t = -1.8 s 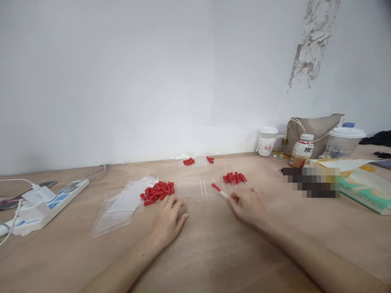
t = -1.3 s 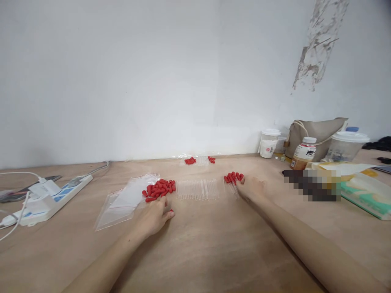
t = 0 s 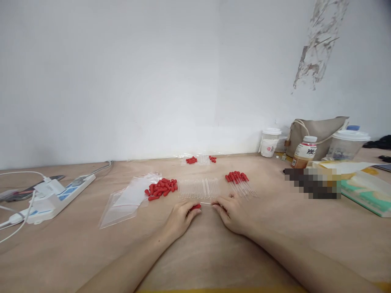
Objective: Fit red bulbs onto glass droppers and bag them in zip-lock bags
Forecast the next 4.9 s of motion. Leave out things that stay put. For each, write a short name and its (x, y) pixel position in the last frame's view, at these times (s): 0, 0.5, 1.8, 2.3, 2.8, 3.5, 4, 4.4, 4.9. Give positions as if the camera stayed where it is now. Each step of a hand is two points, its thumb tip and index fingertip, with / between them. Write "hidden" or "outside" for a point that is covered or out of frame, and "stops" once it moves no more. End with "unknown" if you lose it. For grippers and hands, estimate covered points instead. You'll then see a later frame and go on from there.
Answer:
red rubber bulb: (196, 207) (197, 209) (200, 214) (236, 177) (234, 177) (233, 177) hidden hidden hidden
clear glass dropper tube: (209, 204) (208, 209) (211, 214) (242, 187) (239, 186) hidden hidden hidden hidden
clear glass dropper tube: hidden hidden hidden hidden hidden hidden hidden (218, 184) (224, 190)
left hand: (200, 209)/(202, 206) (201, 211)/(202, 215) (202, 215)/(204, 216) (200, 212)/(202, 214) (200, 213)/(202, 213) (200, 213)/(203, 213) (199, 212)/(201, 214) (167, 191)/(166, 191) (163, 190)/(165, 191)
right hand: (217, 205)/(212, 207) (215, 208)/(212, 213) (215, 214)/(217, 219) (240, 180)/(244, 188) (234, 182)/(240, 191) (231, 186)/(234, 192) (219, 183)/(222, 186) (220, 182)/(222, 188) (229, 195)/(228, 197)

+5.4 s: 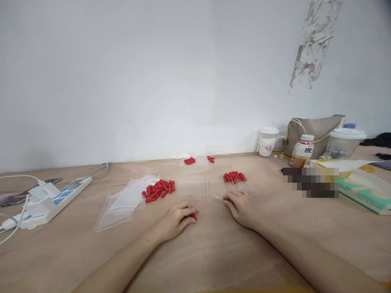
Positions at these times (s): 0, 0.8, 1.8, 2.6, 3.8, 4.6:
red rubber bulb: (193, 216) (197, 209) (196, 220) (219, 174) (226, 178) (226, 178)
clear glass dropper tube: (221, 199) (209, 210) (209, 218) (230, 183) (230, 187) hidden
left hand: (196, 219)/(201, 216) (199, 211)/(200, 213) (203, 221)/(202, 225) (194, 211)/(198, 200) (196, 210)/(201, 208) (166, 191)/(169, 187)
right hand: (227, 200)/(224, 203) (218, 212)/(215, 215) (214, 216)/(215, 223) (235, 188)/(234, 192) (228, 186)/(230, 190) (223, 189)/(226, 194)

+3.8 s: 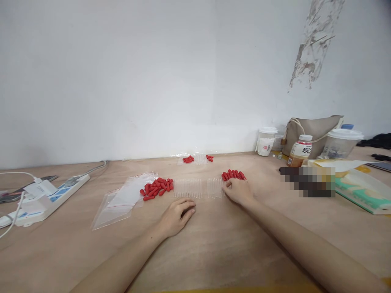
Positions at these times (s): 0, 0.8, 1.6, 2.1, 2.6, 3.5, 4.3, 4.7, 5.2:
red rubber bulb: hidden (158, 187) (190, 203) (192, 204) (195, 211) (193, 215) (219, 174) (215, 177) (215, 177)
clear glass dropper tube: hidden (218, 185) (218, 194) (205, 203) (206, 209) (205, 213) (225, 183) (217, 187) (217, 187)
left hand: (194, 209)/(199, 206) (164, 190)/(167, 185) (190, 206)/(191, 203) (194, 207)/(197, 206) (197, 212)/(199, 216) (199, 217)/(199, 220) (196, 212)/(199, 207) (196, 212)/(198, 212) (196, 212)/(197, 214)
right hand: (226, 185)/(228, 189) (222, 188)/(224, 193) (221, 197)/(217, 198) (212, 206)/(206, 205) (212, 209)/(208, 212) (207, 211)/(210, 222) (225, 179)/(228, 189) (218, 177)/(223, 185) (220, 179)/(225, 187)

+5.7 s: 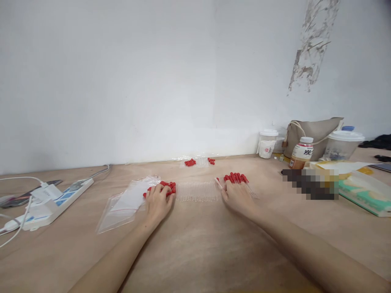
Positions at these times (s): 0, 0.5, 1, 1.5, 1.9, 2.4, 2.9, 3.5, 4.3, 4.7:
red rubber bulb: hidden (165, 192) (199, 213) (202, 210) (202, 208) (200, 208) (202, 217) (203, 222) (223, 178) (223, 179)
clear glass dropper tube: (220, 186) (221, 197) (222, 197) (215, 207) (214, 207) (212, 210) (214, 218) (213, 223) (228, 187) hidden
left hand: (174, 194)/(172, 194) (169, 192)/(169, 192) (195, 216)/(199, 214) (201, 211)/(201, 214) (202, 211)/(204, 209) (203, 210)/(205, 213) (205, 219)/(209, 224) (205, 225)/(209, 225) (198, 216)/(203, 216) (198, 217)/(203, 216)
right hand: (224, 188)/(225, 188) (223, 200)/(225, 203) (230, 200)/(222, 199) (223, 208)/(219, 211) (222, 209)/(218, 212) (219, 215)/(216, 217) (222, 217)/(215, 221) (216, 220)/(219, 230) (224, 180)/(229, 190) (219, 186)/(222, 190)

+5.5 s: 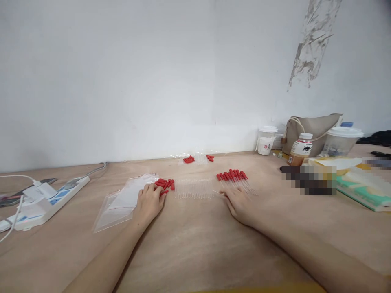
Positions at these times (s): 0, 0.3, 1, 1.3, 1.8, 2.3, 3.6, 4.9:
red rubber bulb: (163, 192) (178, 196) (199, 208) (199, 210) (200, 217) (198, 220) (200, 220) (220, 175)
clear glass dropper tube: (219, 193) (220, 202) (210, 207) (209, 211) (211, 214) (212, 217) (211, 220) hidden
left hand: (165, 192)/(164, 192) (177, 198)/(179, 198) (200, 208)/(202, 212) (202, 211)/(203, 215) (204, 217)/(206, 225) (205, 220)/(206, 224) (204, 224)/(206, 220) (201, 220)/(207, 210)
right hand: (227, 197)/(220, 195) (230, 205)/(221, 203) (218, 210)/(214, 213) (216, 213)/(212, 217) (221, 211)/(214, 215) (220, 216)/(218, 223) (218, 219)/(223, 227) (215, 184)/(219, 188)

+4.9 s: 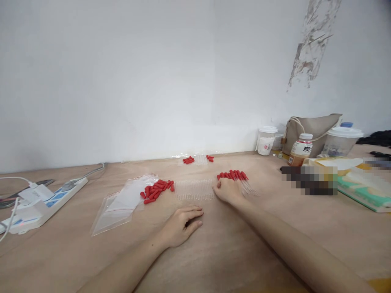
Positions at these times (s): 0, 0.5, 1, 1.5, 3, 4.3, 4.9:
red rubber bulb: hidden hidden (162, 192) (172, 196) (204, 221) (221, 172) (222, 176)
clear glass dropper tube: hidden (212, 189) (232, 201) (240, 205) (215, 219) (230, 181) (228, 185)
left hand: (201, 222)/(208, 212) (189, 208)/(192, 205) (170, 192)/(166, 193) (174, 198)/(178, 194) (206, 220)/(210, 228) (196, 215)/(202, 209) (197, 218)/(203, 212)
right hand: (216, 185)/(219, 189) (214, 185)/(216, 185) (229, 191)/(234, 199) (237, 195)/(240, 200) (222, 217)/(217, 222) (231, 185)/(234, 194) (228, 181)/(232, 191)

